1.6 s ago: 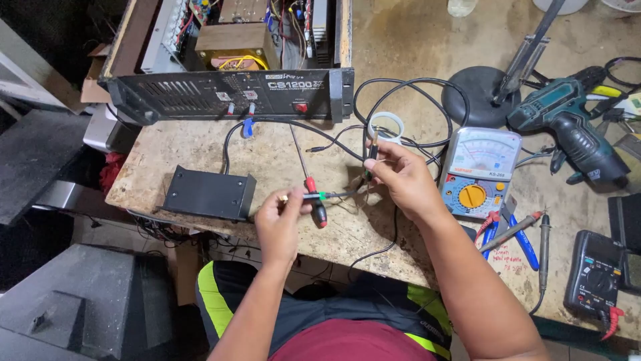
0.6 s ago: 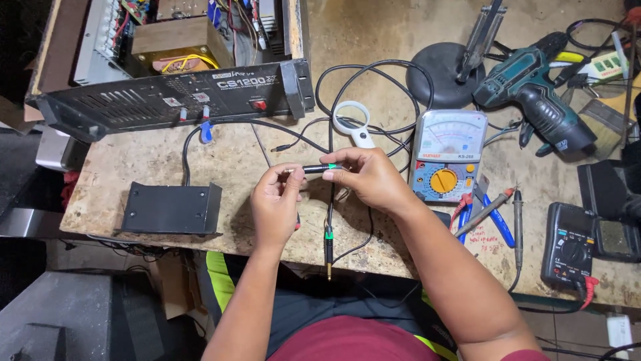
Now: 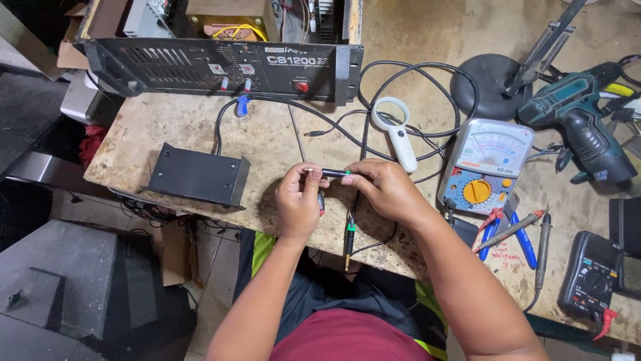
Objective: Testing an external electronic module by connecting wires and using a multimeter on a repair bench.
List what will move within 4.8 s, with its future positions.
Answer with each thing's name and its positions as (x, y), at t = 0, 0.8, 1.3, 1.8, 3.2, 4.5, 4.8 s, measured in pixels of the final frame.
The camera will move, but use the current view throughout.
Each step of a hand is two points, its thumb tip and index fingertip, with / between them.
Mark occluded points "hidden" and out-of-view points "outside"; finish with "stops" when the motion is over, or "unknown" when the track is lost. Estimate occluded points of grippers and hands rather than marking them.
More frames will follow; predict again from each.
black plug barrel sleeve: (332, 172) (332, 174) (333, 175) (345, 174) (345, 172) (333, 169) (335, 170)
left hand: (314, 168)/(317, 170) (314, 168)/(317, 171) (313, 167)/(318, 170) (333, 175)/(330, 171) (332, 179)/(331, 178) (314, 169)/(317, 168) (314, 169)/(317, 166)
right hand: (341, 178)/(341, 173) (341, 185)/(345, 173) (343, 185)/(345, 175) (345, 181)/(343, 166) (352, 174)/(350, 158) (347, 181)/(347, 161) (348, 178)/(347, 166)

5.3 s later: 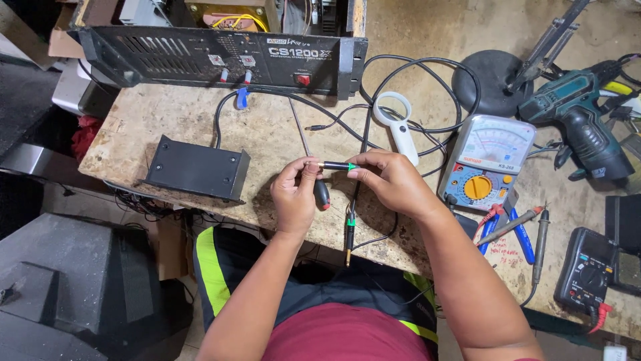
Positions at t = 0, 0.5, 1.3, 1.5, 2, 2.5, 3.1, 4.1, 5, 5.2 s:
black plug barrel sleeve: (335, 165) (343, 171) (342, 174) (341, 174) (340, 173) (341, 174) (340, 174) (346, 174) (342, 175) (341, 176)
left hand: (314, 162)/(316, 161) (333, 171)/(329, 171) (327, 170)/(326, 172) (328, 169)/(327, 171) (327, 169)/(326, 170) (327, 168)/(327, 170) (325, 169)/(325, 170) (346, 182)/(342, 181) (338, 181)/(335, 180) (337, 180)/(334, 180)
right hand: (349, 172)/(347, 164) (344, 178)/(339, 164) (343, 183)/(343, 170) (342, 180)/(341, 170) (340, 181)/(340, 171) (342, 181)/(340, 170) (343, 180)/(340, 168) (346, 176)/(339, 167) (341, 177)/(335, 172) (339, 180)/(333, 173)

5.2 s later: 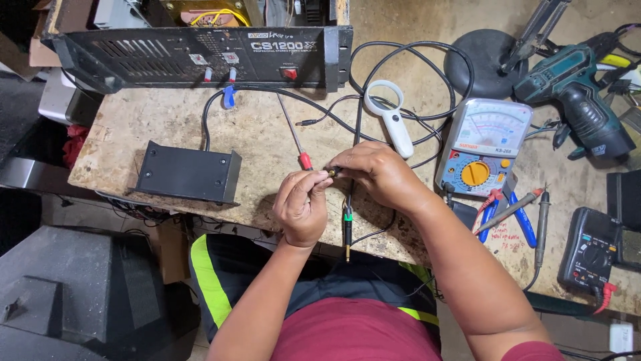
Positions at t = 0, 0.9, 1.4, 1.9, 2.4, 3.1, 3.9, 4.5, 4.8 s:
black audio jack plug with green collar and cable: (333, 171) (327, 161) (333, 164) (339, 159) (325, 163) (327, 165) (333, 174) stops
black plug barrel sleeve: (335, 170) (328, 161) (333, 164) (338, 159) (323, 161) (325, 164) (332, 173) stops
left hand: (331, 176)/(327, 176) (313, 155)/(313, 144) (325, 157)/(328, 149) (336, 155)/(332, 144) (303, 153)/(308, 145) (307, 154)/(312, 153) (314, 166)/(318, 165) stops
right hand: (333, 175)/(326, 168) (339, 169)/(336, 169) (337, 174)/(340, 179) (337, 175)/(348, 160) (344, 159)/(341, 179) (346, 160)/(337, 170) (337, 193)/(339, 174) (336, 188)/(342, 172) (336, 181)/(337, 182)

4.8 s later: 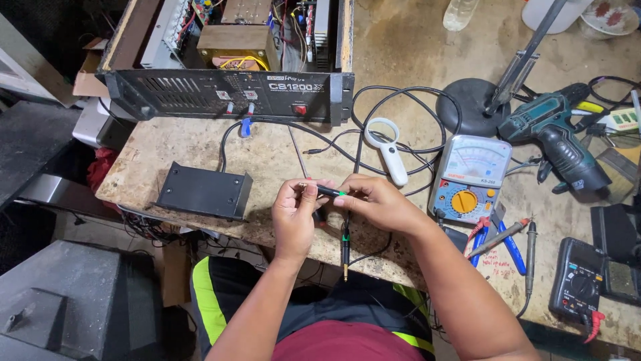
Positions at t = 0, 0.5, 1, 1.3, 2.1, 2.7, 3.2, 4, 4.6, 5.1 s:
black audio jack plug with green collar and cable: (330, 192) (338, 191) (342, 188) (342, 188) (341, 188) (334, 188) (335, 189) stops
black plug barrel sleeve: (327, 192) (311, 186) (327, 186) (325, 187) (301, 203) hidden hidden hidden hidden hidden
left hand: (313, 183)/(316, 185) (290, 181)/(297, 184) (300, 182)/(310, 174) (310, 181)/(317, 173) (293, 182)/(302, 177) (313, 184)/(319, 184) (306, 186)/(310, 189) (305, 188)/(310, 183) (304, 192)/(309, 192) (303, 191)/(307, 193)
right hand: (334, 201)/(335, 202) (341, 205)/(338, 185) (334, 190)/(334, 180) (331, 192)/(331, 183) (335, 192)/(334, 183) (332, 189)/(330, 183) (335, 191)/(333, 184) (336, 195)/(335, 183) (334, 200)/(332, 187) (334, 200)/(331, 188)

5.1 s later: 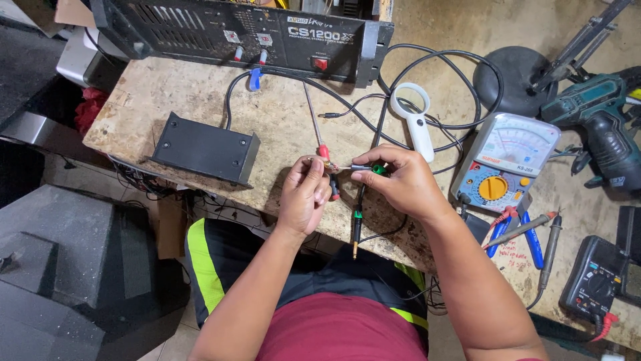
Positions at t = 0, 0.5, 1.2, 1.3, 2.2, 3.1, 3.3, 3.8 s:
black plug barrel sleeve: hidden hidden (277, 333) hidden hidden (315, 202) hidden hidden
left hand: (318, 162)/(322, 164) (319, 159)/(325, 158) (373, 299)/(293, 226) (384, 337)/(286, 245) (313, 193)/(292, 171) (352, 182)/(344, 181) (333, 161)/(352, 184) (327, 155)/(335, 154)
right hand: (354, 176)/(353, 162) (354, 174)/(355, 160) (360, 168)/(360, 153) (359, 169)/(360, 154) (359, 172)/(358, 158) (358, 172)/(360, 158) (363, 169)/(364, 153) (357, 181)/(357, 164)

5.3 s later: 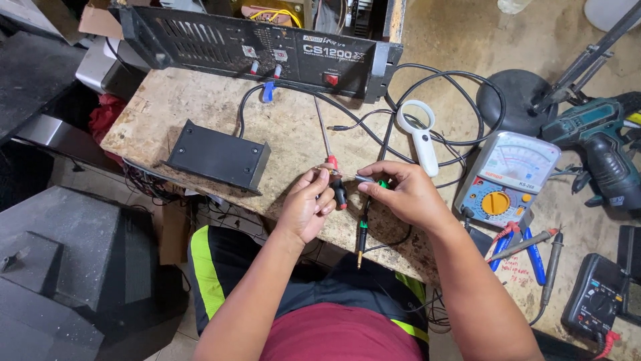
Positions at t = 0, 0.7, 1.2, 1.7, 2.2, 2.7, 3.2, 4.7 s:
left hand: (325, 170)/(332, 166) (322, 171)/(329, 167) (322, 168)/(330, 170) (331, 175)/(336, 174) (343, 175)/(347, 171) (348, 178)/(351, 174) (348, 179)/(351, 175) (324, 162)/(317, 161)

